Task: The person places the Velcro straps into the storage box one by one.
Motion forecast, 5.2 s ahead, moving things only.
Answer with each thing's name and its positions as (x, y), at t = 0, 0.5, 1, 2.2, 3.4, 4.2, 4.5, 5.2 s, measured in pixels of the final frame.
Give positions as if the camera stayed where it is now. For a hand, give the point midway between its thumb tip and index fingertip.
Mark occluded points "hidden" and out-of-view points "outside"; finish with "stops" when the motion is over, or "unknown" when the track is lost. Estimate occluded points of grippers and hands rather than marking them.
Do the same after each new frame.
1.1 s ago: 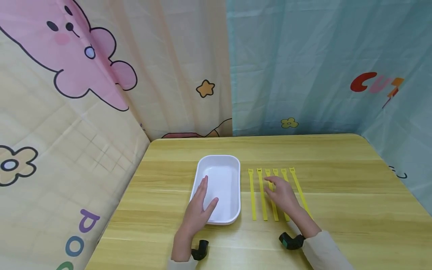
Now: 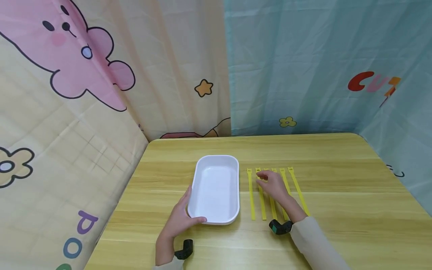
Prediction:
yellow Velcro strap: (251, 194) (251, 194) (251, 194) (251, 194) (249, 193) (250, 195) (253, 193) (257, 186)
right hand: (255, 178) (255, 175) (254, 174) (247, 171) (247, 171) (251, 169) (253, 166) (254, 159)

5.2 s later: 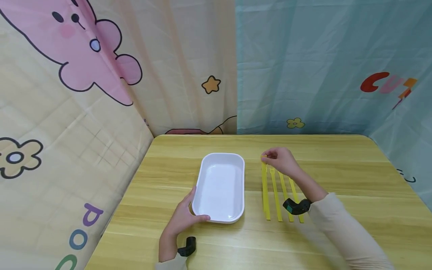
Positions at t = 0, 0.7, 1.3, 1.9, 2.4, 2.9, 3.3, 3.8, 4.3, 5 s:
yellow Velcro strap: (265, 186) (254, 163) (225, 175) (213, 184) (213, 184) (214, 184) (210, 184) (210, 185) (209, 187) (209, 190)
right hand: (261, 159) (253, 140) (226, 152) (214, 163) (217, 160) (218, 160) (215, 161) (214, 164) (214, 167) (215, 163)

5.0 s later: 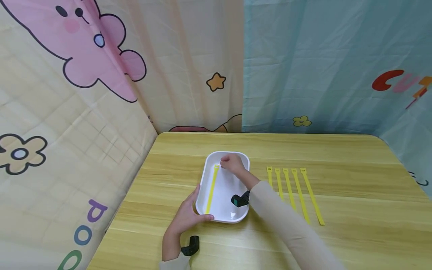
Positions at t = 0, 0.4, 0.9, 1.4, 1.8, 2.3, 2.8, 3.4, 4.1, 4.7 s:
yellow Velcro strap: (271, 182) (271, 182) (271, 182) (271, 182) (271, 182) (275, 190) (276, 191) (262, 190) hidden (246, 169)
right hand: (219, 162) (229, 155) (251, 154) (267, 164) (268, 167) (266, 170) (265, 170) (261, 160) (262, 146) (254, 138)

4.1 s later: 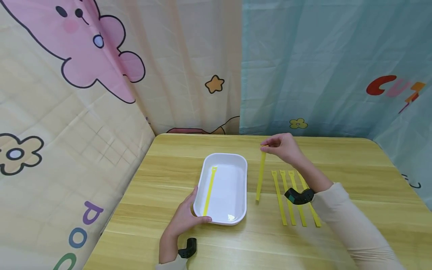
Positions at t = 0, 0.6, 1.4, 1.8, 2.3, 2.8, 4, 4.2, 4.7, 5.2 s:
yellow Velcro strap: (261, 174) (249, 165) (219, 190) (216, 192) stops
right hand: (260, 148) (253, 140) (220, 164) (217, 168) (218, 165) (219, 165) (216, 168) (217, 169) (217, 169) (219, 166)

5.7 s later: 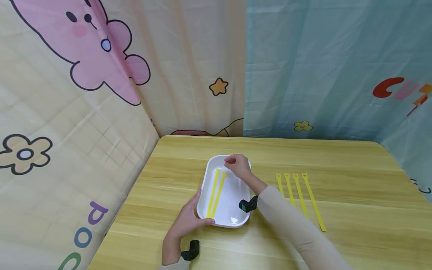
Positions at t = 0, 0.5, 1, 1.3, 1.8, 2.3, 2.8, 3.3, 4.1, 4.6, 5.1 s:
yellow Velcro strap: (280, 186) (280, 186) (280, 186) (280, 186) (280, 186) (280, 186) (285, 202) (283, 201) (277, 202) (270, 200) (274, 197)
right hand: (223, 163) (237, 160) (254, 164) (263, 165) (275, 169) (277, 174) (277, 175) (276, 175) (276, 176) (276, 174) (278, 170)

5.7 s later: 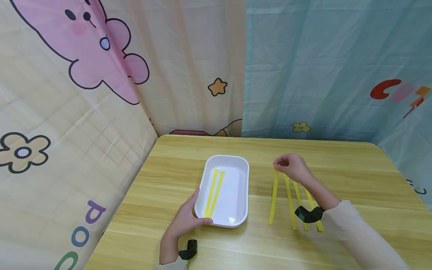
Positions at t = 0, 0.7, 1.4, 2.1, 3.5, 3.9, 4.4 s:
yellow Velcro strap: (274, 195) (274, 174) (254, 161) (228, 188) (223, 196) stops
right hand: (274, 167) (275, 155) (261, 141) (229, 170) (224, 172) (224, 169) (225, 167)

